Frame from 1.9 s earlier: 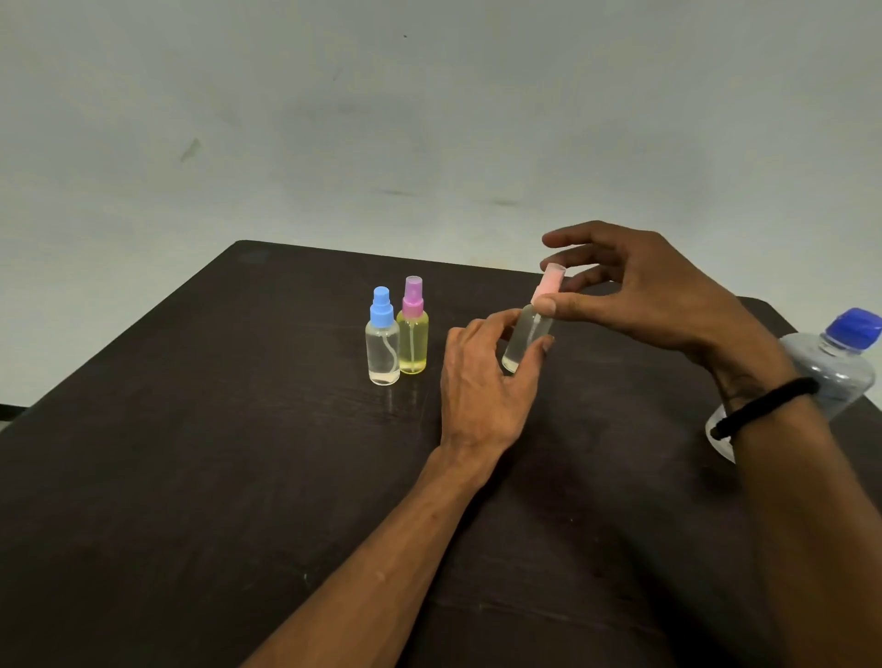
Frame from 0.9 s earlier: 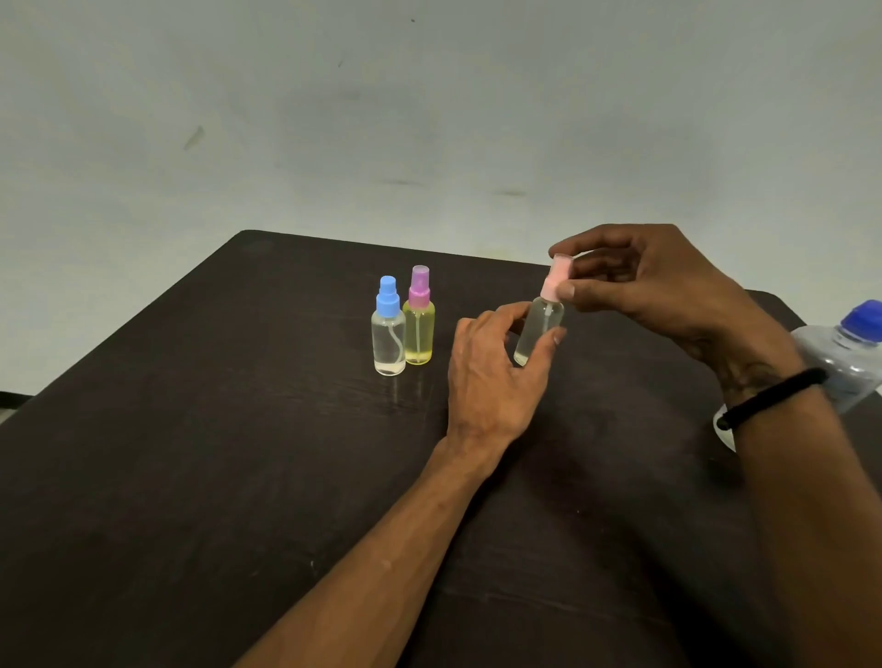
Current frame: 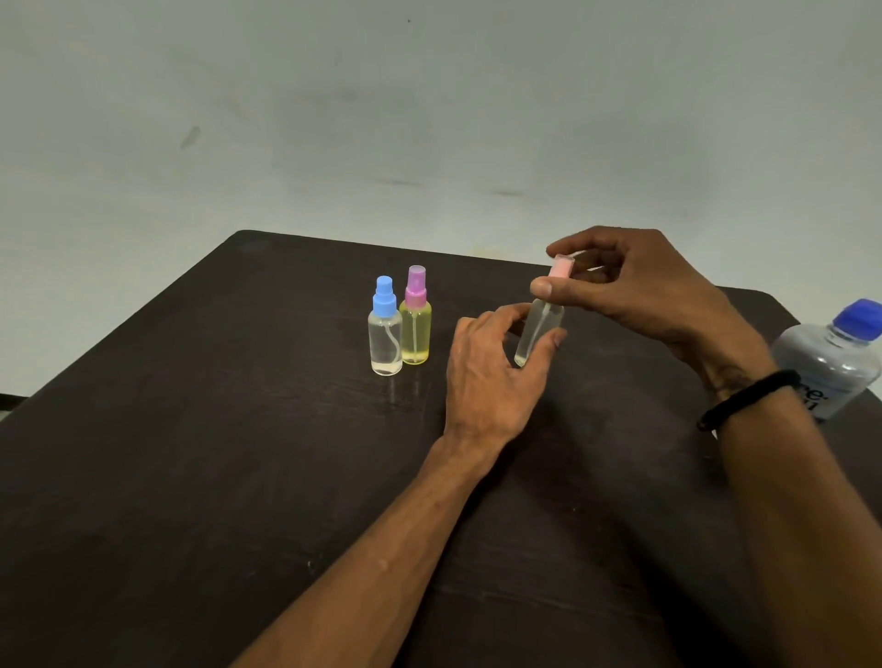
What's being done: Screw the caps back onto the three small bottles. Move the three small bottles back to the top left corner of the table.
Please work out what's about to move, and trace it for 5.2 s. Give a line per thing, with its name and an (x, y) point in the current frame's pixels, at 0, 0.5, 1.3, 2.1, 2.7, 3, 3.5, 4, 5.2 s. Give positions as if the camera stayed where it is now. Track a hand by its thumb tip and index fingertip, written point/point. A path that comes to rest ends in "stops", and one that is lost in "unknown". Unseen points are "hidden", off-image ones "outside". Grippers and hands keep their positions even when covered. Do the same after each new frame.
small spray bottle with pink cap: (543, 314) (543, 315) (542, 315) (525, 326) (329, 365) (351, 351) (347, 385) stops
large Renu solution bottle: (821, 366) (821, 366) (821, 366) (821, 366) (821, 366) (821, 366) (821, 366) (821, 366) (792, 262)
left hand: (558, 333)/(532, 309) (558, 333)/(532, 310) (557, 333)/(532, 310) (543, 339)/(517, 329) (361, 375)/(341, 350) (379, 369)/(358, 337) (415, 451)/(395, 417) (723, 506)/(696, 448) (802, 201)/(850, 176)
right hand: (538, 287)/(546, 255) (548, 290)/(548, 260) (566, 296)/(555, 253) (532, 289)/(529, 268) (388, 393)/(399, 375) (402, 402)/(408, 381) (485, 429)/(481, 418) (749, 493)/(754, 465) (766, 266)/(831, 243)

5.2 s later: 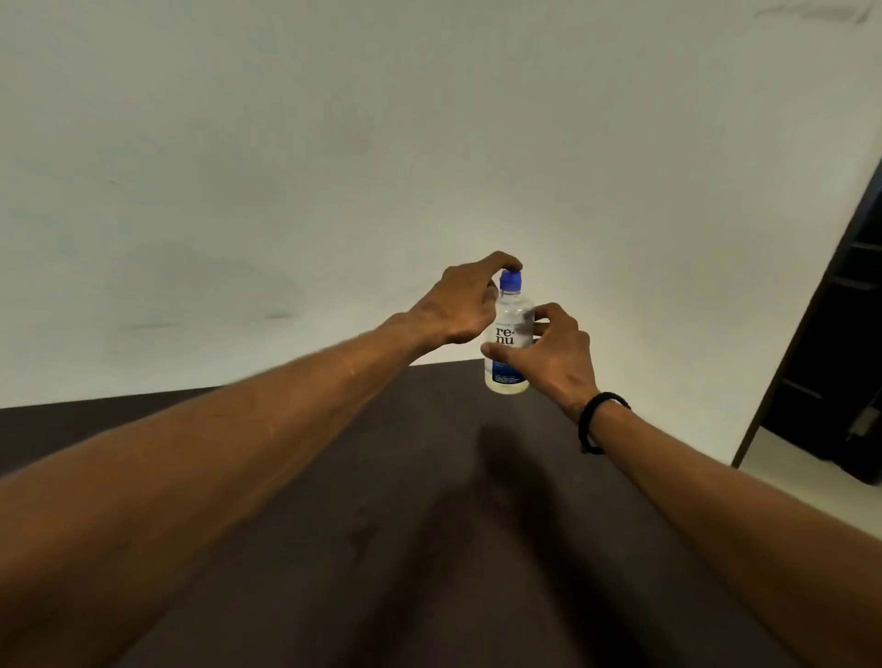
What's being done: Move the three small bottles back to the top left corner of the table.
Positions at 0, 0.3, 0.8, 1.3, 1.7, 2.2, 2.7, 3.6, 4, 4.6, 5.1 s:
small spray bottle with pink cap: outside outside outside outside outside outside outside outside (38, 386) (54, 373) (33, 382)
small yellow spray bottle with purple cap: (120, 473) (120, 473) (120, 473) (120, 473) (120, 473) (120, 473) (120, 473) (107, 405) (99, 379) (82, 368) (72, 374)
large Renu solution bottle: (509, 335) (504, 328) (499, 329) (490, 324) (488, 333) stops
left hand: (483, 291)/(510, 268) (485, 321)/(506, 275) (494, 334)/(500, 280) (483, 341)/(485, 275) (409, 368)/(417, 329) (117, 432)/(132, 390) (67, 570)/outside (33, 432)/(10, 422) (68, 395)/(55, 387) (75, 387)/(58, 380) (45, 418)/(29, 406)
right hand: (483, 344)/(528, 315) (483, 335)/(520, 313) (480, 338)/(513, 320) (470, 343)/(503, 324) (446, 372)/(480, 347) (255, 466)/(303, 422) (124, 529)/(170, 437) (112, 435)/(131, 399) (95, 396)/(122, 370) (76, 381)/(115, 369) (186, 443)/(163, 431)

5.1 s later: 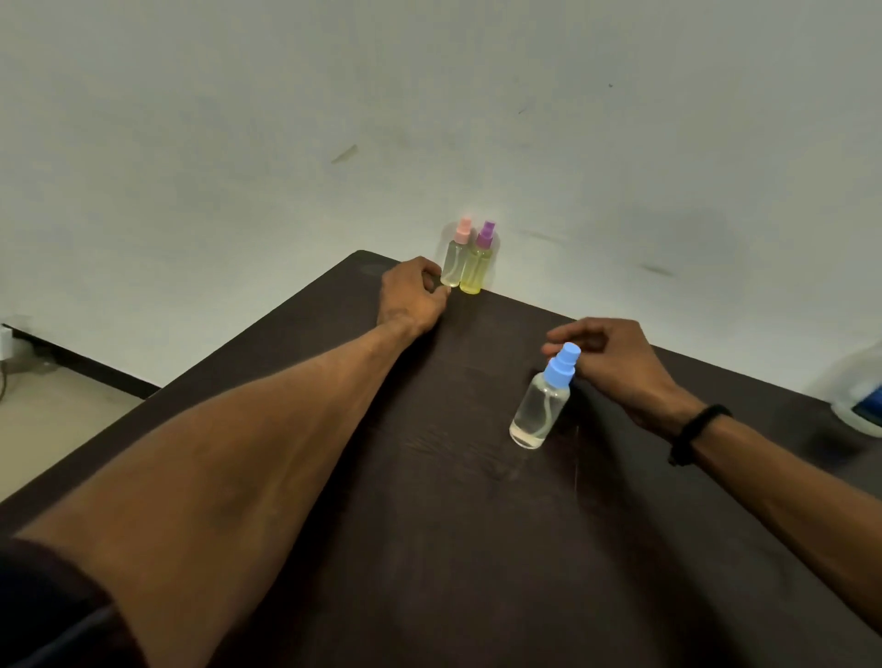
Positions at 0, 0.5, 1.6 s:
small spray bottle with blue cap: (544, 398) (545, 400) (501, 269)
left hand: (446, 287)/(435, 272) (458, 344)/(453, 334) (468, 302)/(456, 295)
right hand: (566, 365)/(552, 345) (533, 434)/(541, 392) (488, 281)/(501, 278)

